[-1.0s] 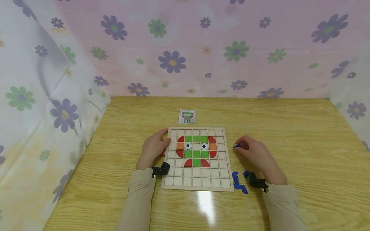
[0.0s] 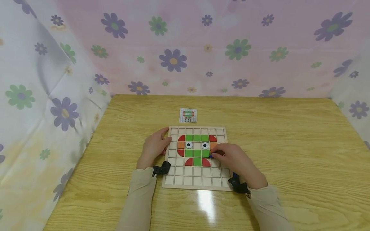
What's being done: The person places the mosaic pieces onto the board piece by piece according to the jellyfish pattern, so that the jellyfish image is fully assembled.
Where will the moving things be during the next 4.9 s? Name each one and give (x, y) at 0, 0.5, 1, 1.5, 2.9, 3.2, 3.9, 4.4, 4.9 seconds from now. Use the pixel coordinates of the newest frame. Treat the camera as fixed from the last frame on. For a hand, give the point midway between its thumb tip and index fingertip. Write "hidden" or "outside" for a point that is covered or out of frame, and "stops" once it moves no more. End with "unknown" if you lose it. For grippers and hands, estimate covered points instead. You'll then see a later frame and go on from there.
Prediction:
blue half-circle mosaic piece: (211, 157) (199, 163) (196, 163) (188, 170) stops
right hand: (215, 156) (203, 163) (199, 162) (190, 167) (187, 169) (187, 169) (189, 170) (190, 166) (211, 161)

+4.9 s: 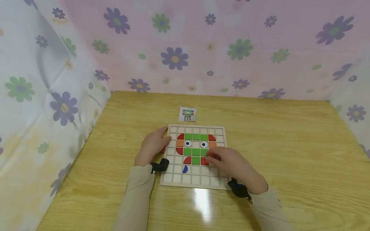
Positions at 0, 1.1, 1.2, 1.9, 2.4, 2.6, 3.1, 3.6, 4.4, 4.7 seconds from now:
blue half-circle mosaic piece: (244, 173) (244, 173) (243, 172) (241, 166) (234, 153) (232, 150) (217, 154) (207, 161) (191, 174) (186, 179)
right hand: (210, 160) (244, 170) (243, 171) (243, 166) (235, 156) (231, 153) (219, 155) (209, 160) (192, 171) (188, 177)

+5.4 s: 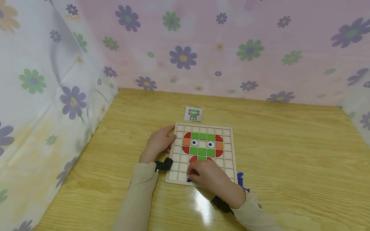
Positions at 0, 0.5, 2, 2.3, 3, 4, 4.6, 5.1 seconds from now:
right hand: (191, 177) (193, 177) (194, 177) (203, 175) (243, 166) (245, 175) stops

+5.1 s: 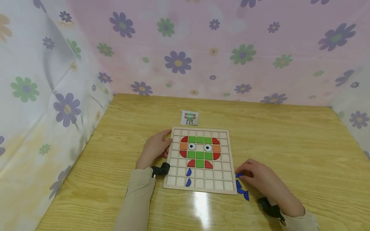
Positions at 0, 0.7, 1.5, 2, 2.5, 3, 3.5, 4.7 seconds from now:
blue half-circle mosaic piece: (239, 175) (239, 170) (228, 170) (219, 164) (211, 169) (203, 169) (200, 171) (198, 172)
right hand: (242, 176) (240, 173) (229, 171) (220, 168) (212, 170) (203, 170) (201, 171) (200, 175)

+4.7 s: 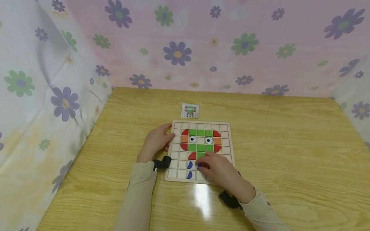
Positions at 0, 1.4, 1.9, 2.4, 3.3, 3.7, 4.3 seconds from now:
right hand: (201, 168) (202, 170) (201, 169) (209, 164) (236, 166) (240, 175) (243, 183)

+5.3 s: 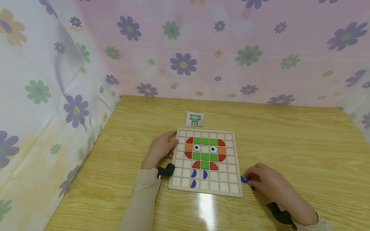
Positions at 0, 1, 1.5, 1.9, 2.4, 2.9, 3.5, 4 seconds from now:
blue half-circle mosaic piece: (253, 187) (255, 181) (256, 177) (260, 175) (259, 170) (244, 166) (220, 174) (210, 177)
right hand: (250, 182) (258, 184) (259, 180) (263, 179) (260, 172) (244, 168) (220, 177) (212, 179)

